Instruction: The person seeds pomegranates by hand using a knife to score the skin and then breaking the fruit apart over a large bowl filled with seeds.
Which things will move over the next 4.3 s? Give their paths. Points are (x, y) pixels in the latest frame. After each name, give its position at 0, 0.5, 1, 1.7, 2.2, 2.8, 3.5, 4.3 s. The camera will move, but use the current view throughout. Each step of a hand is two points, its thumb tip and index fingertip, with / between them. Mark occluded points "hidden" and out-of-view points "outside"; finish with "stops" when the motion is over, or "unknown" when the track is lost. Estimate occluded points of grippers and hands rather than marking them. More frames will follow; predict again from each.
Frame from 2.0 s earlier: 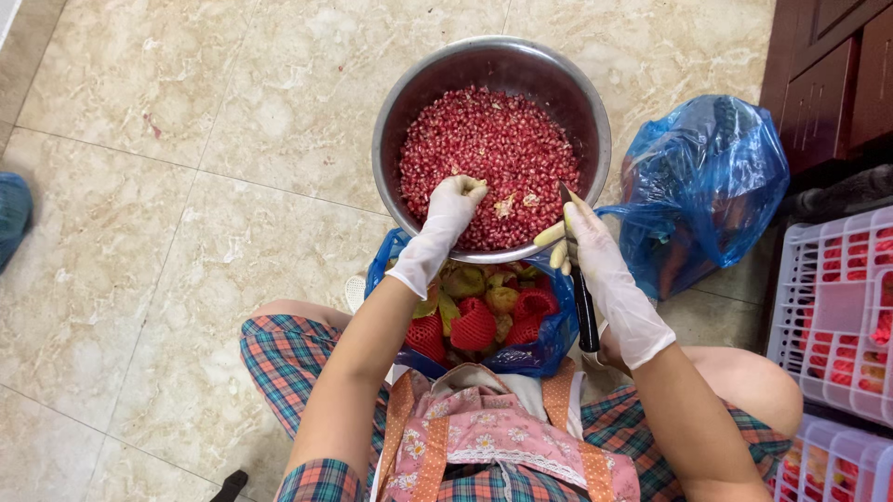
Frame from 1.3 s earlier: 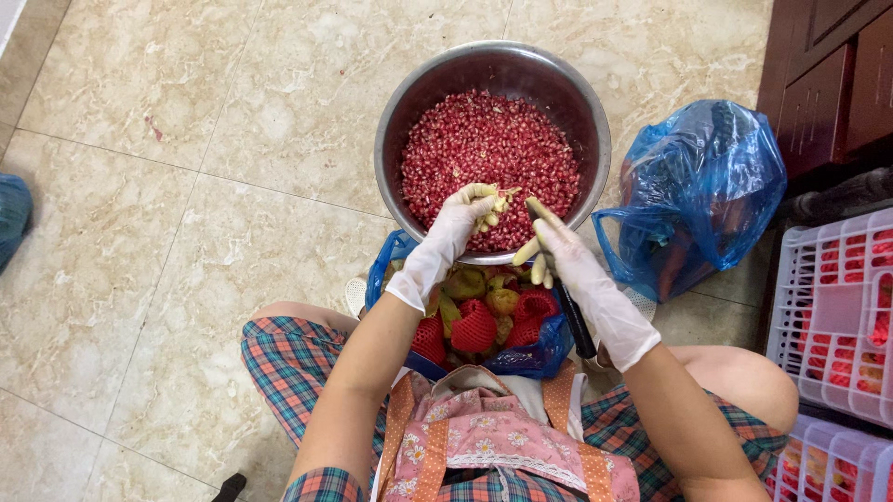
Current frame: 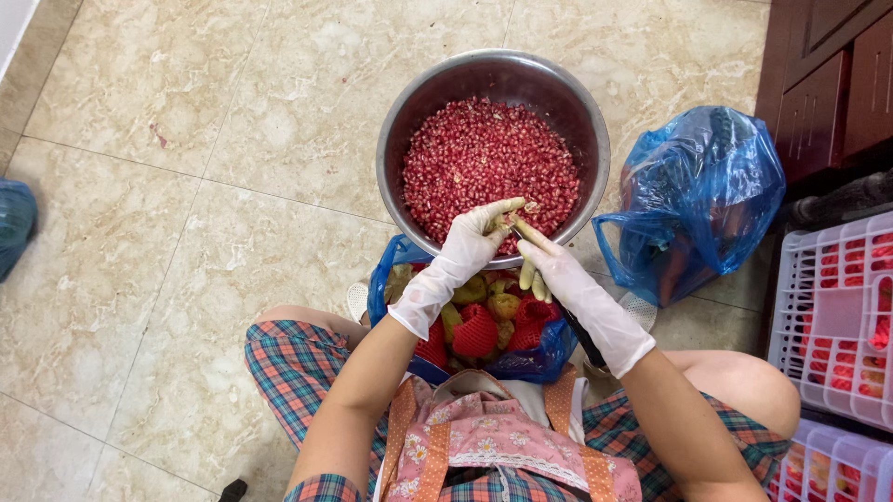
black-handled knife: (576, 321) (578, 322) (578, 325) (562, 303) (562, 302) (566, 304) (568, 297) (577, 319)
left hand: (507, 229)/(520, 201) (501, 214)/(507, 216) (509, 216)/(517, 217) (507, 213)/(514, 217) (505, 212)/(511, 220) (498, 212)/(502, 215) stops
right hand: (526, 245)/(518, 223) (531, 243)/(524, 211) (526, 241)/(520, 208) (538, 233)/(523, 216) (543, 233)/(520, 221) (540, 235)/(523, 225) (546, 232)/(532, 210) (527, 250)/(526, 212)

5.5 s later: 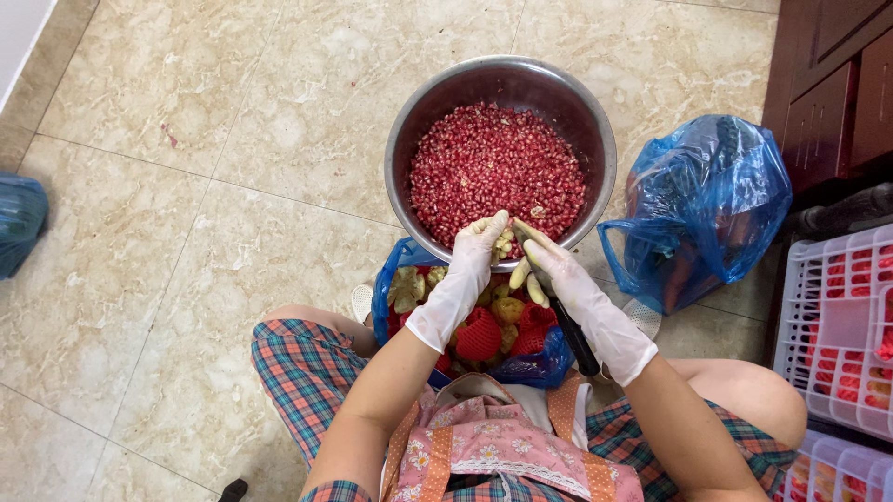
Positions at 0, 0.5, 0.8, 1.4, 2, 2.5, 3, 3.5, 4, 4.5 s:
black-handled knife: (561, 310) (584, 290) (597, 291) (625, 282) (613, 285) (604, 290) (600, 291) (583, 299) stops
bunch of pomegranate pith scraps: (505, 241) (488, 312) (491, 323) stops
small pale pith bits: (539, 211) (539, 211) (539, 211) (532, 209) (530, 209) (450, 180) (462, 171) (512, 207) (523, 221) (520, 223)
left hand: (501, 214)/(506, 224) (493, 325)/(500, 304) (499, 293)/(499, 289) (526, 196)/(528, 200) (525, 204)/(527, 202) (448, 177)/(457, 169) (462, 168)/(460, 171) (506, 204)/(508, 209) (522, 227)/(521, 218) (518, 226)/(518, 218)
right hand: (532, 243)/(516, 223) (572, 222)/(559, 211) (585, 226)/(575, 208) (606, 223)/(591, 203) (593, 223)/(577, 209) (588, 228)/(566, 223) (584, 230)/(563, 234) (548, 240)/(537, 214) (552, 231)/(527, 239) (549, 237)/(528, 226)

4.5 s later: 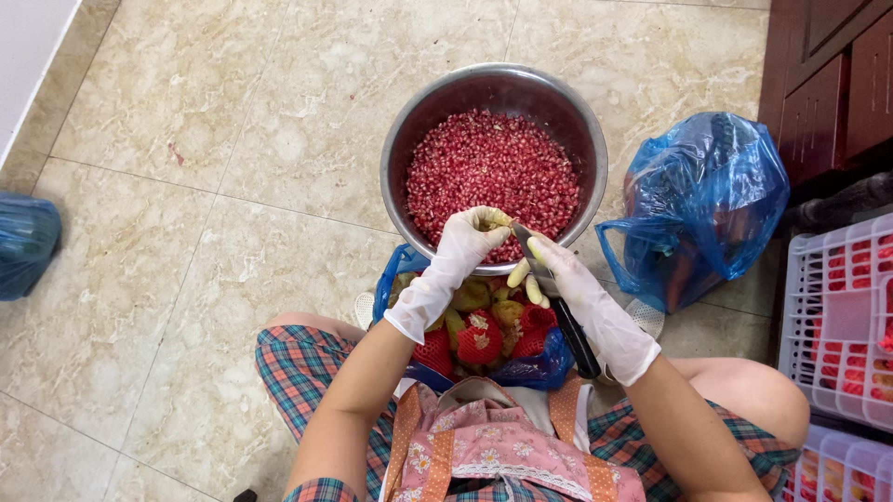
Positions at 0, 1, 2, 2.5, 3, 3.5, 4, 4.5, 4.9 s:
black-handled knife: (557, 301) (580, 293) (586, 235) (548, 209) (718, 266) stops
red-blushed yellow pomegranate: hidden hidden hidden outside outside (884, 441) (734, 302) (563, 225) (508, 228)
pale yellow pomegranate: hidden hidden hidden outside outside outside outside outside (642, 265)
red foam net sleeve: hidden hidden hidden outside outside outside (797, 347) (597, 261) (515, 256)
red foam net sleeve: hidden hidden hidden outside outside outside outside outside (680, 267)
left hand: (507, 231)/(507, 223) (454, 307)/(457, 300) (547, 255)/(538, 225) (509, 228)/(509, 200) (756, 384)/(778, 367) (880, 370)/outside (742, 300)/(762, 280) (556, 247)/(583, 222) (511, 239)/(522, 223)
right hand: (535, 240)/(516, 230) (579, 224)/(550, 239) (672, 191)/(686, 168) outside outside outside outside outside (688, 249)/(660, 244)

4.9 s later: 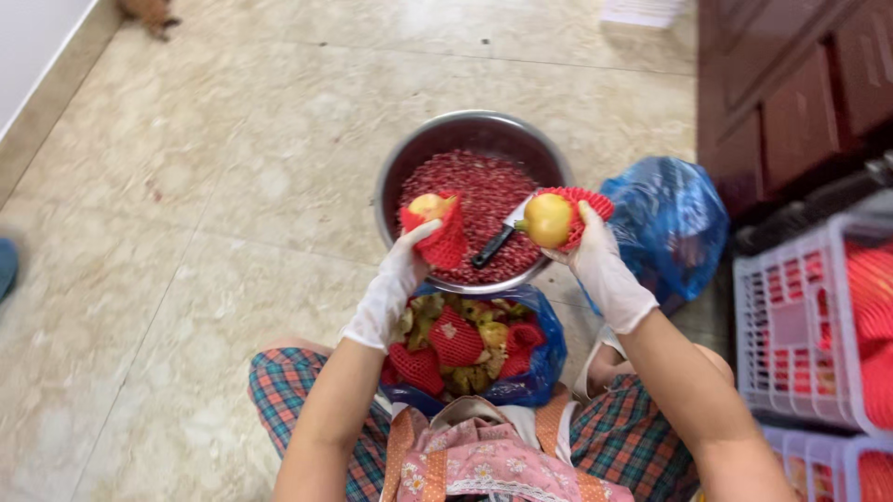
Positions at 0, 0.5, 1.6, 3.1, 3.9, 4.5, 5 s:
black-handled knife: (505, 230) (505, 230) (456, 188) (468, 255) (492, 293) (494, 279) (457, 260)
red-blushed yellow pomegranate: (431, 220) (371, 212) (402, 121) (384, 209) (389, 235) stops
pale yellow pomegranate: (550, 219) (323, 168) stops
red foam net sleeve: (440, 237) (367, 255) (379, 318) (377, 306) stops
red foam net sleeve: (580, 213) (414, 288) (430, 311) (422, 294) stops
pomegranate crown cap: hidden hidden hidden (392, 188) (408, 226) stops
left hand: (433, 225)/(441, 210) (378, 251)/(355, 229) (432, 322)/(413, 292) (362, 206)/(382, 191) (414, 259)/(373, 207) (364, 223)/(412, 231) (386, 241)/(387, 217)
right hand: (584, 200)/(564, 203) (425, 293)/(427, 278) (440, 200)/(472, 153) (441, 243)/(427, 192) (426, 247)/(421, 232) (436, 257)/(425, 236) (441, 250)/(430, 229)

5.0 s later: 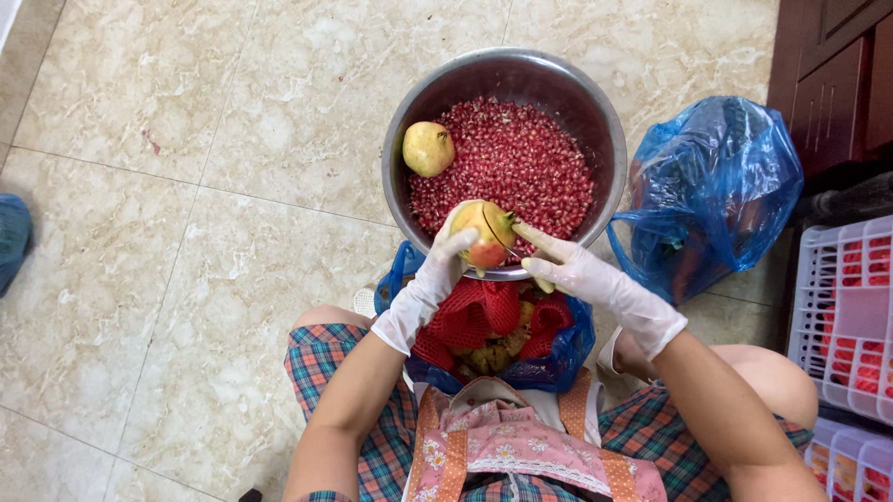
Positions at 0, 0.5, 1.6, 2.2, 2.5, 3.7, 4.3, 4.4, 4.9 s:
black-handled knife: (544, 272) (547, 280) (545, 283) (577, 274) (575, 309) (578, 298) (555, 327) (560, 328) (563, 323)
red-blushed yellow pomegranate: (481, 233) (484, 231) (484, 218) (449, 197) (450, 184) (467, 204) (481, 209) (478, 209) (480, 222)
pomegranate crown cap: (501, 224) (503, 226) (516, 189) (528, 190) (503, 241) (513, 230) (483, 330) stops
left hand: (472, 237)/(475, 204) (481, 233)/(474, 202) (478, 213)/(468, 187) (444, 204)/(440, 173) (421, 184)/(442, 169) (452, 225)/(465, 177) (479, 203)/(466, 182) (478, 205)/(458, 187) (457, 200)/(472, 191)
right hand: (531, 260)/(519, 227) (525, 267)/(518, 227) (540, 217)/(522, 228) (565, 198)/(559, 244) (541, 255)/(552, 299) (547, 239)/(529, 216) (510, 258)/(507, 229) (513, 251)/(513, 221) (512, 260)/(516, 209)

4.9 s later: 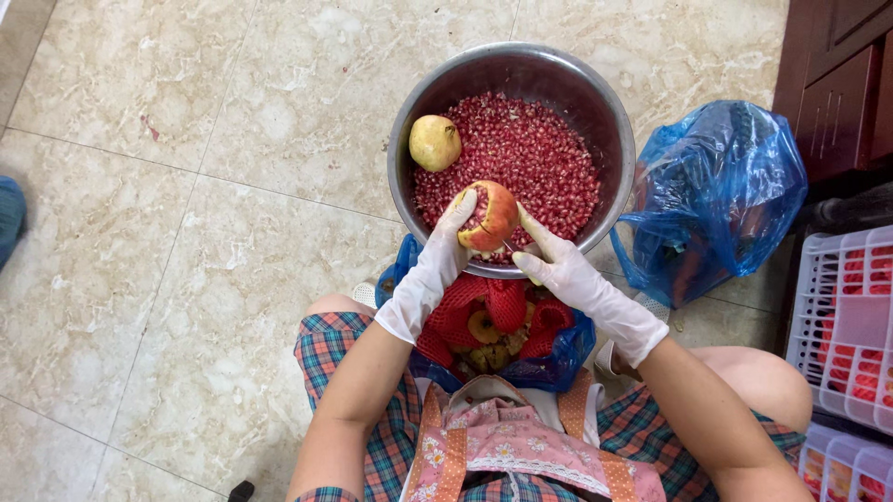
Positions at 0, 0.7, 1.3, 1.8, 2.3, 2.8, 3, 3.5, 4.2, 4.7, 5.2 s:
black-handled knife: (564, 320) (568, 314) (563, 307) (559, 301) (578, 307) (556, 267) (590, 294) (591, 303) (594, 316) hidden hidden
red-blushed yellow pomegranate: (484, 216) (487, 203) (490, 215) (493, 198) (495, 211) (486, 219) (491, 201) (493, 207) (490, 195) (489, 203) (498, 219)
left hand: (462, 193)/(477, 185) (490, 195)/(466, 175) (471, 185)/(509, 202) (480, 198)/(463, 171) (502, 211)/(485, 177) (469, 191)/(508, 208) (476, 193)/(480, 181) (499, 204)/(483, 172) (472, 194)/(469, 176) (490, 197)/(480, 174) (477, 188)/(512, 206)
right hand: (517, 256)/(521, 204) (519, 244)/(515, 212) (533, 256)/(530, 216) (530, 245)/(516, 216) (532, 244)/(526, 217) (532, 255)/(527, 209) (540, 242)/(539, 203) (523, 246)/(525, 210) (537, 250)/(540, 220) (522, 248)/(519, 217) (527, 254)/(521, 224)

